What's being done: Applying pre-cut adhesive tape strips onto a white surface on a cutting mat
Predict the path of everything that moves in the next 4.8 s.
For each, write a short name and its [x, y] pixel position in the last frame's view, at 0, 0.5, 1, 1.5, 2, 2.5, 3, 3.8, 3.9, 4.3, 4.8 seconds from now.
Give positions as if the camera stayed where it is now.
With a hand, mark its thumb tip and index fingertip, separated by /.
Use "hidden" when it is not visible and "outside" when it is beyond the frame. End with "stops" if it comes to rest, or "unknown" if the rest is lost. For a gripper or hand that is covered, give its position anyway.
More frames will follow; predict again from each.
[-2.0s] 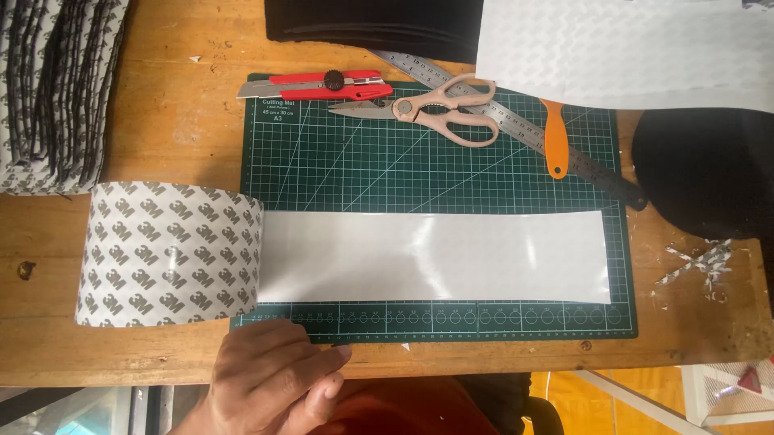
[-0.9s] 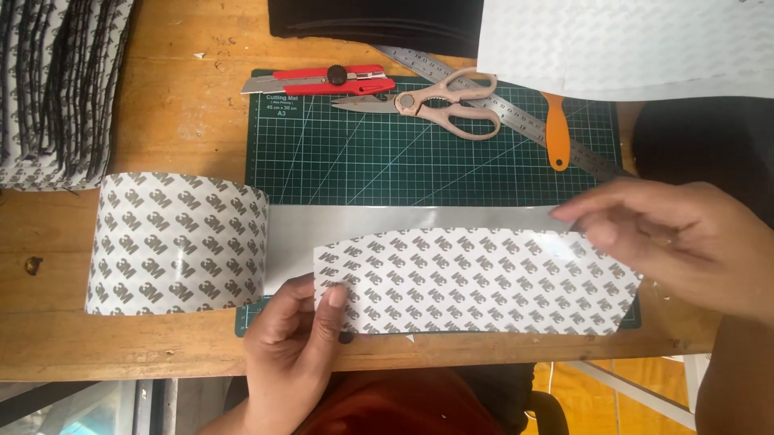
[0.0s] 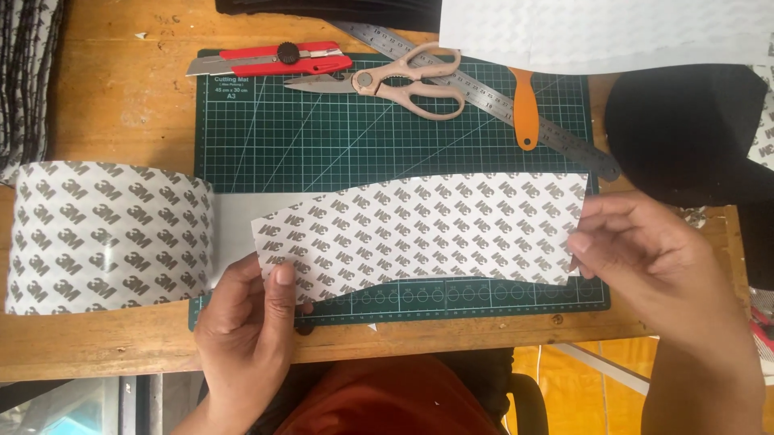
white 3M-printed adhesive strip: [423, 230] [433, 231] [435, 230] [438, 232] [444, 236] [369, 332] [336, 360] [341, 363] [339, 364] [332, 366] [330, 370]
left hand: [287, 281]/[280, 267] [300, 256]/[295, 258] [314, 259]/[297, 253] [320, 253]/[311, 253] [322, 261]/[311, 258] [228, 345]/[223, 360] [200, 379]/[194, 387] [206, 371]/[201, 397] [205, 374]/[203, 394] [202, 372]/[201, 397] [202, 374]/[197, 400]
right hand: [573, 251]/[572, 216] [575, 245]/[571, 242] [577, 246]/[569, 257] [573, 242]/[569, 250] [581, 245]/[575, 255] [514, 349]/[511, 356] [456, 367]/[457, 382] [463, 365]/[467, 388] [461, 366]/[466, 390] [457, 370]/[459, 386] [454, 373]/[463, 392]

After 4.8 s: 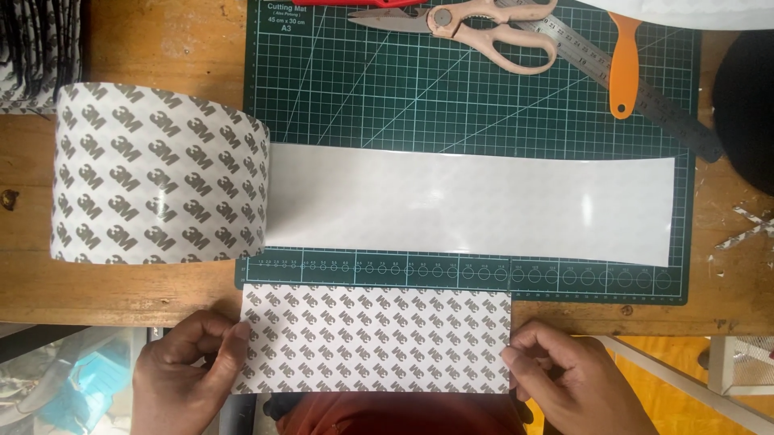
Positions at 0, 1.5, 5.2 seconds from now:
left hand: [244, 332]/[239, 356] [247, 331]/[239, 357] [346, 333]/[357, 319]

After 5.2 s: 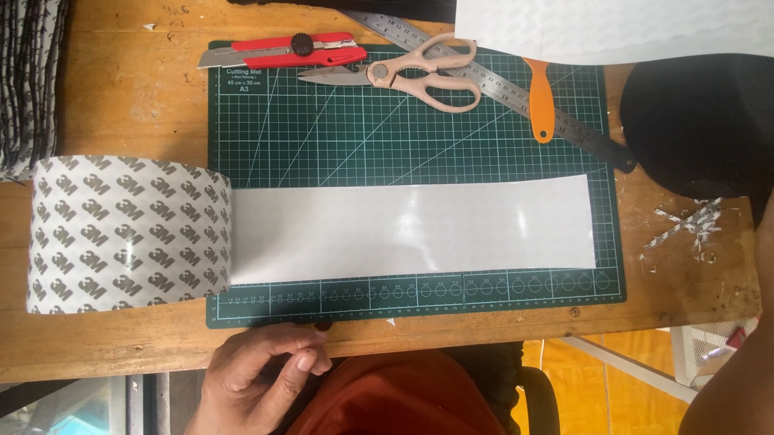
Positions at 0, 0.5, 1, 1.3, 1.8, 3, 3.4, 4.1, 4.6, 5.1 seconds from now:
white 3M-printed adhesive strip: hidden hidden [416, 387] [390, 379] [350, 353] [355, 352] [349, 354] [348, 357] stops
left hand: [312, 356]/[322, 343] [309, 360]/[318, 348] [319, 386]/[377, 313] [306, 368]/[306, 330] [233, 375]/[239, 404] [229, 371]/[243, 408] [228, 373]/[241, 412] [226, 373]/[233, 402] [228, 376]/[230, 403] [231, 376]/[208, 419]

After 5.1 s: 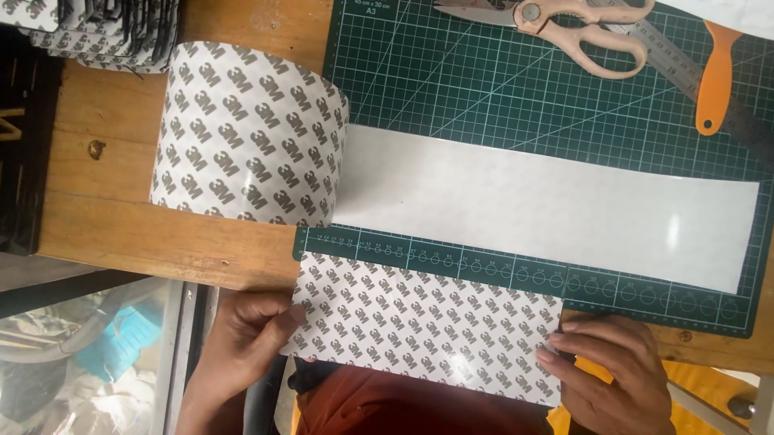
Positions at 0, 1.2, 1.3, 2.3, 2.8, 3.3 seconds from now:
white 3M-printed adhesive strip: [426, 327] [426, 329] [436, 318] [733, 224] hidden hidden
left hand: [301, 313]/[276, 348] [297, 322]/[292, 350] [300, 335]/[303, 345] [420, 349]/[442, 298] [422, 339]/[440, 318] [429, 336]/[444, 319]
right hand: [549, 347]/[539, 350] [556, 356]/[575, 358] [616, 388]/[595, 361] outside unknown

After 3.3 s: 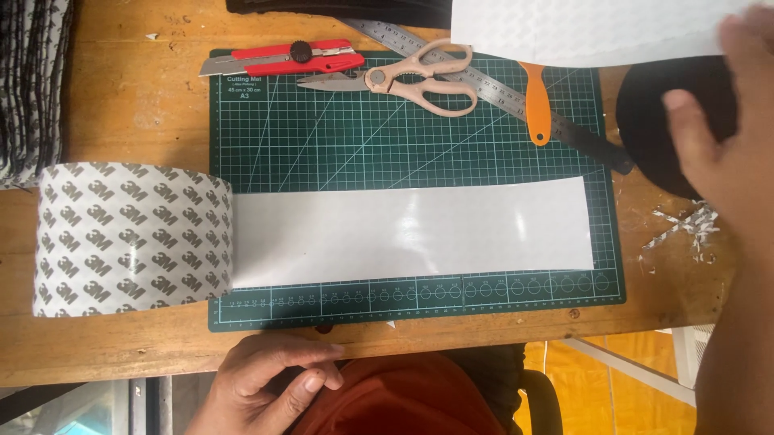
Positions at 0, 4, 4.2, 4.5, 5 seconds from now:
white 3M-printed adhesive strip with slanted end: [612, 30] hidden [532, 243] [373, 378] [351, 361]
left hand: [326, 374]/[342, 354] [306, 362]/[328, 336] [284, 372]/[305, 319] [292, 385]/[292, 383] [241, 377]/[207, 351]

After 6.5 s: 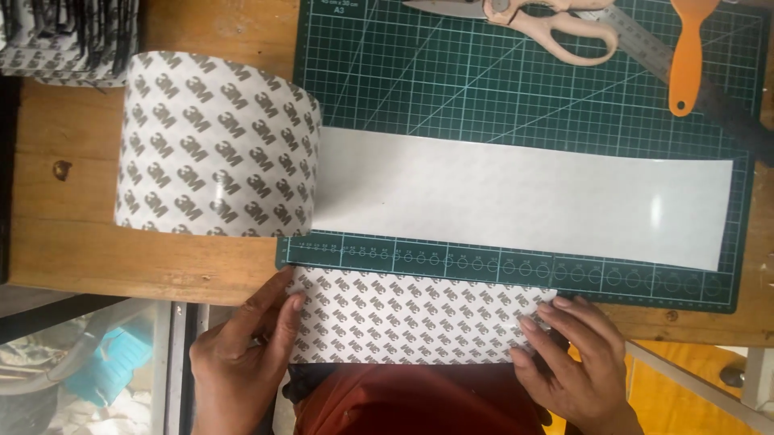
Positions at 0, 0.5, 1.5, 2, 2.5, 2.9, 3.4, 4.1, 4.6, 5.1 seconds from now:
white 3M-printed adhesive strip with slanted end: [423, 319] [424, 319] [421, 319] [420, 315] [438, 345] [530, 376] [604, 350] [637, 211] [611, 194] [592, 187]
left hand: [299, 305]/[283, 274] [303, 307]/[282, 276] [302, 305]/[282, 274] [301, 325]/[262, 279] [266, 406]/[314, 381] [342, 418]/[319, 386] [394, 359]/[395, 331] [398, 218]/[389, 193] [428, 214]/[410, 186] [426, 204]/[410, 195]
right hand: [514, 353]/[524, 321] [514, 354]/[524, 322] [515, 352]/[524, 320] [522, 349]/[531, 322] [551, 355]/[571, 329] outside/[707, 414] outside/[762, 379] outside outside [751, 224]/[758, 205]

